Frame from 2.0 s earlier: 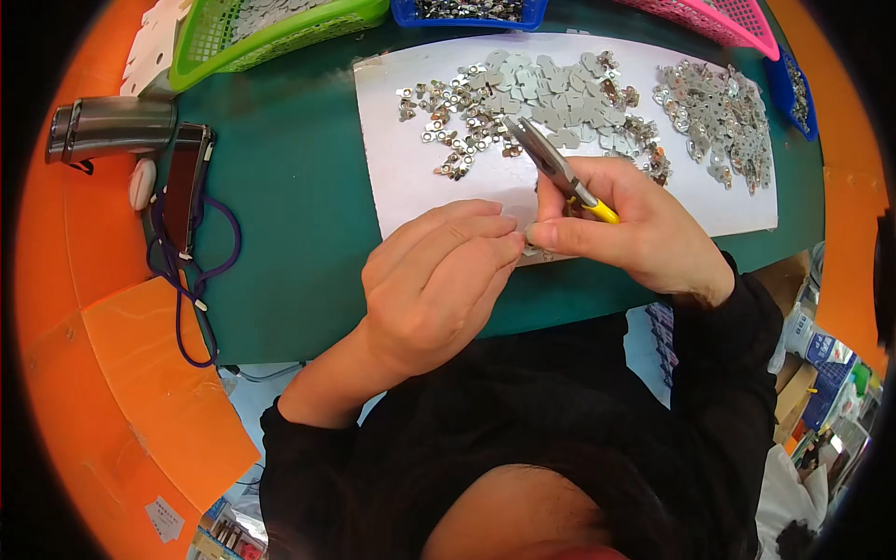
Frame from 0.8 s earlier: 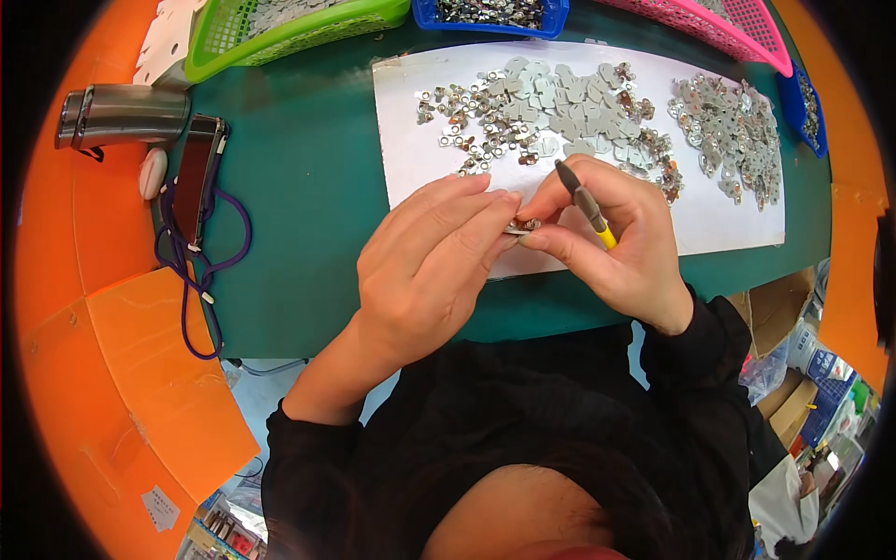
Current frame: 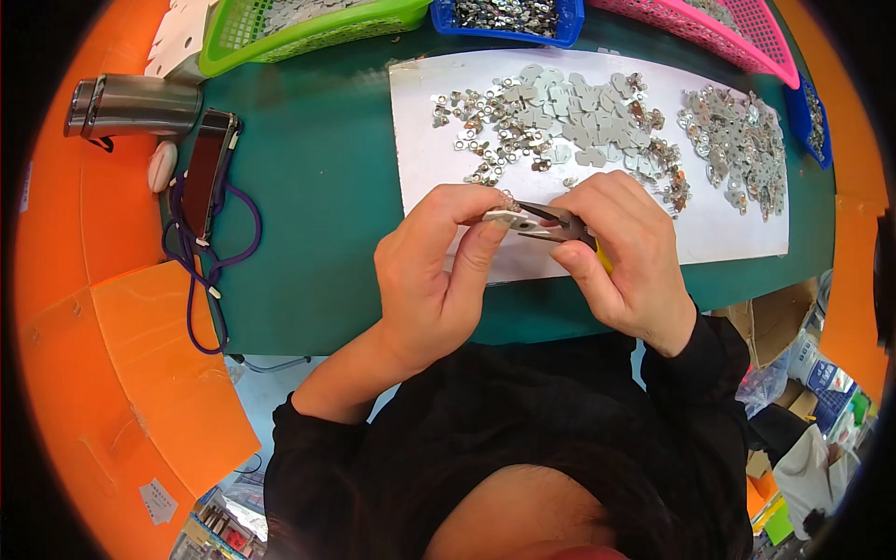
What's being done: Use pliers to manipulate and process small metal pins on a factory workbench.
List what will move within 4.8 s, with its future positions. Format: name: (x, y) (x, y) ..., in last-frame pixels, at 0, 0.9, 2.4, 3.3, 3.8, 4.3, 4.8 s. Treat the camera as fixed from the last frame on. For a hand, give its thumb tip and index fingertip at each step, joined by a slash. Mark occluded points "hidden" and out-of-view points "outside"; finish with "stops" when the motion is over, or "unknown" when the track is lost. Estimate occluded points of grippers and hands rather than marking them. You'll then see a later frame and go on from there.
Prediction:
yellow-handled pliers: (567, 227) (548, 240) (564, 287) (537, 254) (573, 246) (566, 265) (563, 235)
small gray plate: (505, 217) (492, 224) hidden hidden (510, 254) (512, 280) (513, 258)
left hand: (499, 220)/(500, 202) (466, 207)/(484, 221) (508, 255)/(507, 253) (481, 228)/(479, 235) (505, 231)/(496, 243) (508, 259)/(505, 262) (498, 234)/(489, 238)
right hand: (548, 251)/(569, 221) (544, 255)/(556, 243) (572, 287)/(588, 337) (533, 274)/(561, 268) (588, 265)/(616, 248) (583, 276)/(622, 260) (566, 257)/(600, 238)

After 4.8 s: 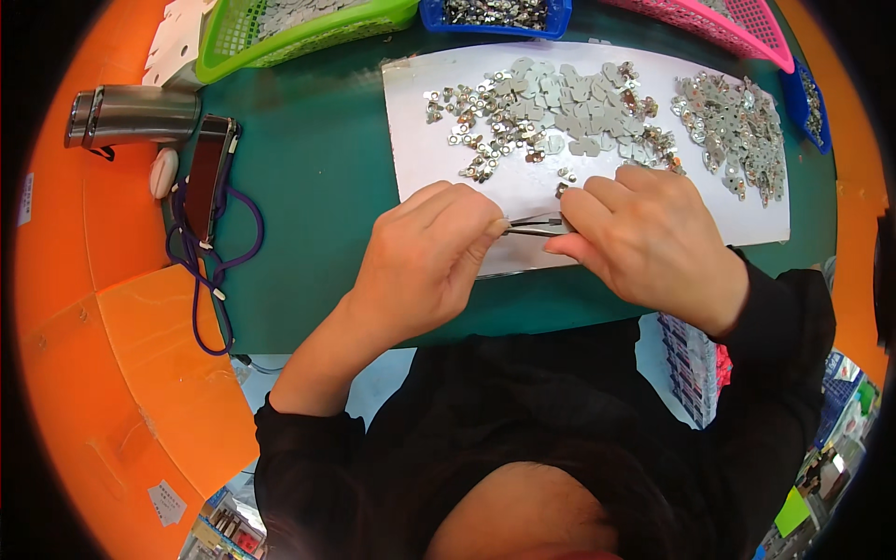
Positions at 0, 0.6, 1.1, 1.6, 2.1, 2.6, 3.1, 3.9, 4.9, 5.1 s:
yellow-handled pliers: (559, 225) (623, 208) (606, 226) (777, 146) (675, 196) (584, 167) (628, 198) (605, 224) (609, 224) (609, 230)
small gray plate: (508, 249) (508, 221) hidden hidden hidden hidden hidden hidden hidden hidden
small gray plate: hidden hidden hidden hidden hidden (447, 101) (529, 198) (535, 211) (532, 226) (539, 231)
small shiny metal clip: hidden hidden hidden hidden hidden hidden (552, 200) (552, 207) (541, 213) (544, 221)
left hand: (492, 226)/(484, 230) (510, 240)/(489, 194) (508, 228)/(502, 171) (482, 141)/(476, 126) (538, 160)/(534, 141) (450, 112)/(451, 87) (503, 180)/(516, 171) (527, 216)/(525, 196) (520, 229)/(520, 205) (517, 236)/(519, 207)
right hand: (562, 247)/(596, 227) (571, 223)/(576, 186) (607, 208)/(596, 190) (759, 137)/(760, 124) (652, 186)/(647, 164) (580, 179)/(584, 153) (574, 201)/(569, 194) (602, 218)/(573, 198) (545, 239)/(551, 202) (544, 237)/(553, 206)

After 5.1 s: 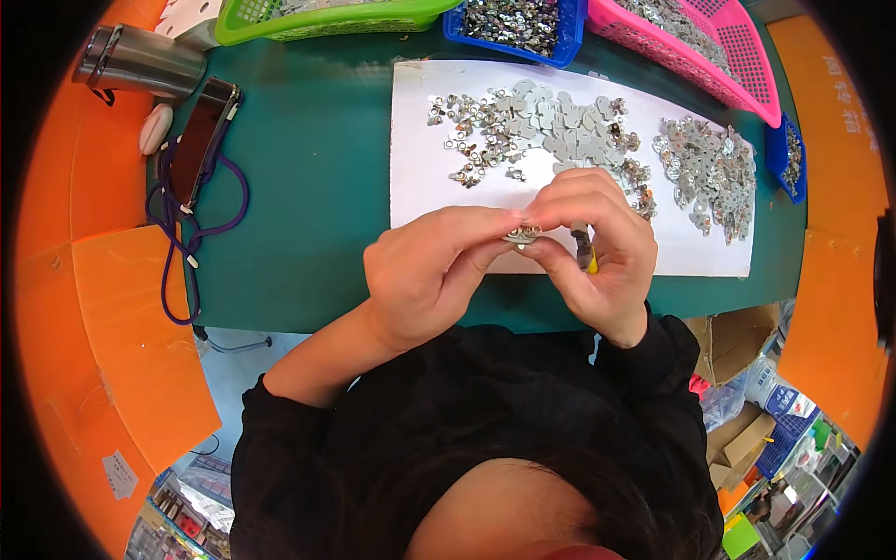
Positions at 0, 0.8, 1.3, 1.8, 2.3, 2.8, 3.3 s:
yellow-handled pliers: (582, 245) (557, 232) (541, 237) (539, 265) (526, 264) (553, 252) (548, 264)
small gray plate: (519, 238) (514, 230) (502, 223) (494, 238) (487, 252) (491, 245) (495, 275)
left hand: (498, 239)/(506, 214) (500, 227)/(505, 212) (483, 208)/(486, 216) (481, 215)/(478, 233) (483, 238)/(475, 246) (482, 233)/(478, 232) (495, 259)/(490, 258)
right hand: (522, 244)/(536, 217) (522, 255)/(545, 211) (521, 250)/(536, 223) (550, 247)/(545, 327) (532, 272)/(550, 311) (569, 262)/(581, 260) (559, 272)/(596, 269)

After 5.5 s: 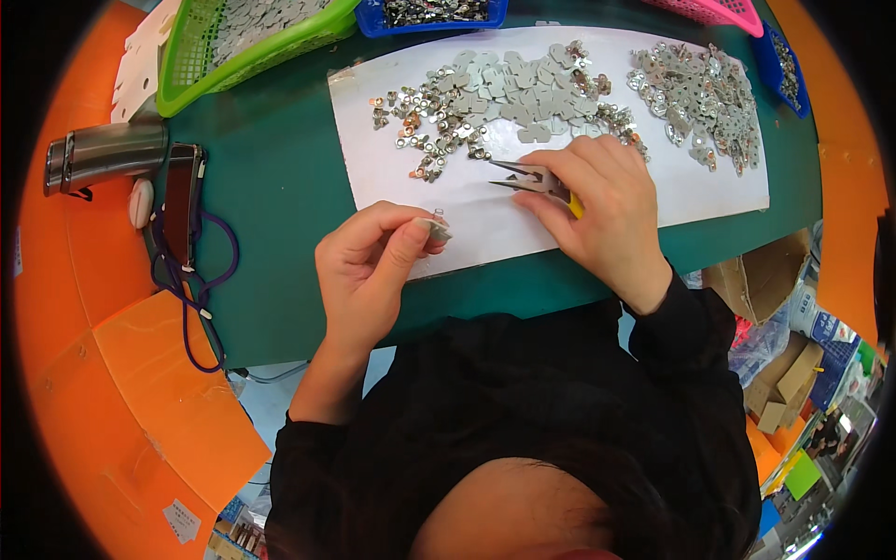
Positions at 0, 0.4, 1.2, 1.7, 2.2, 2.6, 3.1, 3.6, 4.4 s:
yellow-handled pliers: (540, 179) (529, 175) (539, 167) (574, 147) (548, 155) (578, 150) (580, 187) (548, 187) (495, 195)
small gray plate: (435, 230) (441, 234) (457, 235) (467, 218) (463, 218) (461, 211) (466, 214) (480, 220) (470, 245)
small shiny metal clip: hidden hidden hidden hidden hidden hidden hidden (512, 233) (484, 251)
left hand: (417, 224)/(432, 222) (426, 228)/(439, 227) (444, 230)/(453, 226) (448, 213)/(464, 210) (445, 213)/(460, 210) (451, 214)/(459, 204) (455, 213)/(463, 210) (463, 216)/(481, 213) (451, 228)/(467, 235)
right hand: (537, 192)/(537, 166) (530, 186)/(535, 167) (541, 177)/(539, 159) (563, 151)/(565, 133) (557, 168)/(554, 149) (587, 152)/(583, 133) (602, 168)/(583, 155) (529, 223)/(531, 219) (491, 255)/(499, 243)

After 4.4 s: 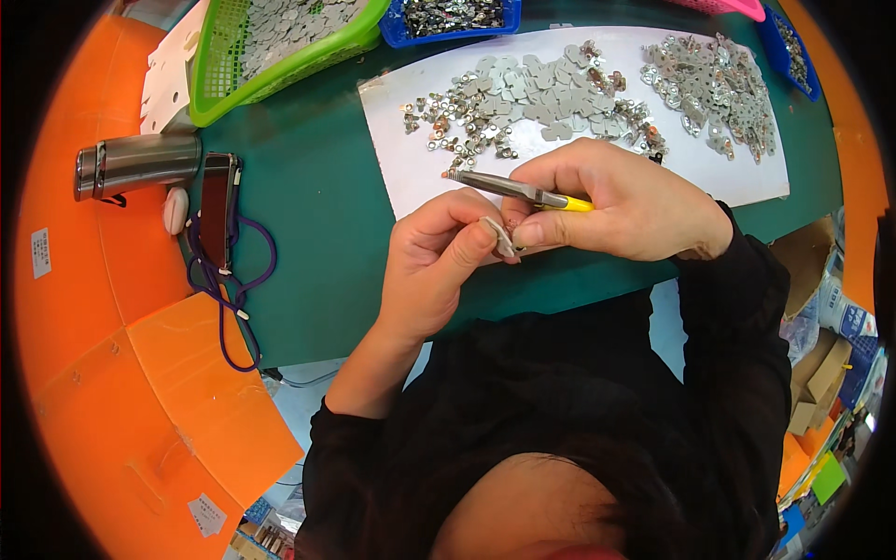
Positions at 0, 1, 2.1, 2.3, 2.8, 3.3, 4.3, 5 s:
yellow-handled pliers: (521, 190) (540, 257) (538, 211) (560, 200) (539, 230) (534, 224) (529, 208) (715, 107)
small gray plate: (500, 238) (480, 233) (469, 237) (442, 215) (466, 230) (455, 221) (457, 205) hidden
small shiny metal clip: (514, 244) (481, 221) (463, 226) (435, 204) (461, 219) (454, 210) (457, 194) hidden
left hand: (482, 222)/(497, 229) (481, 231)/(480, 204) (473, 224)/(477, 205) (442, 211)/(453, 202) (469, 221)/(468, 218) (461, 215)/(464, 218) (458, 206)/(470, 215) (426, 196)/(439, 188)
right hand: (520, 246)/(528, 236) (525, 226)/(501, 188) (571, 213)/(534, 161) (559, 222)/(541, 186) (543, 261)/(545, 263) (544, 241)/(561, 228) (530, 228)/(550, 211) (710, 113)/(722, 116)

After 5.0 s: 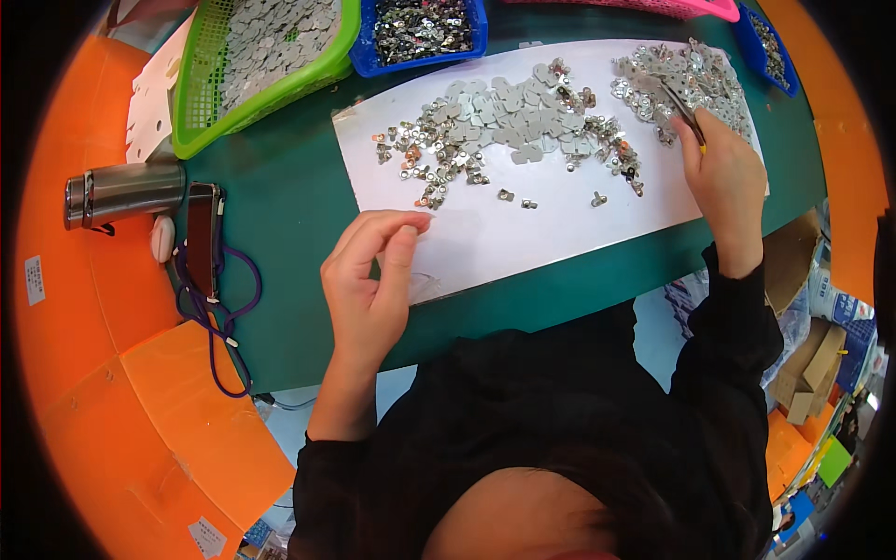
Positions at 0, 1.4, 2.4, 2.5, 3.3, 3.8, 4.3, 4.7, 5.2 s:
yellow-handled pliers: (687, 116) (513, 295) (543, 198) (543, 195) (565, 172) (540, 182) (572, 192) (547, 185) (524, 182)
small gray plate: hidden (474, 254) (448, 230) (450, 230) (473, 230) (475, 222) (496, 233) (492, 230) (485, 250)
left hand: (400, 226)/(413, 218) (464, 248)/(484, 226) (422, 232)/(427, 229) (426, 231)/(431, 228) (448, 228)/(452, 225) (467, 226)/(458, 216) (462, 230)/(478, 220) (480, 238)/(472, 225) (470, 261)/(458, 255)
right hand: (683, 123)/(695, 124) (494, 264)/(487, 238) (556, 207)/(548, 191) (556, 205)/(549, 189) (577, 182)/(563, 161) (557, 189)/(543, 172) (515, 213)/(521, 198) (502, 227)/(507, 212) (492, 233)/(506, 232)

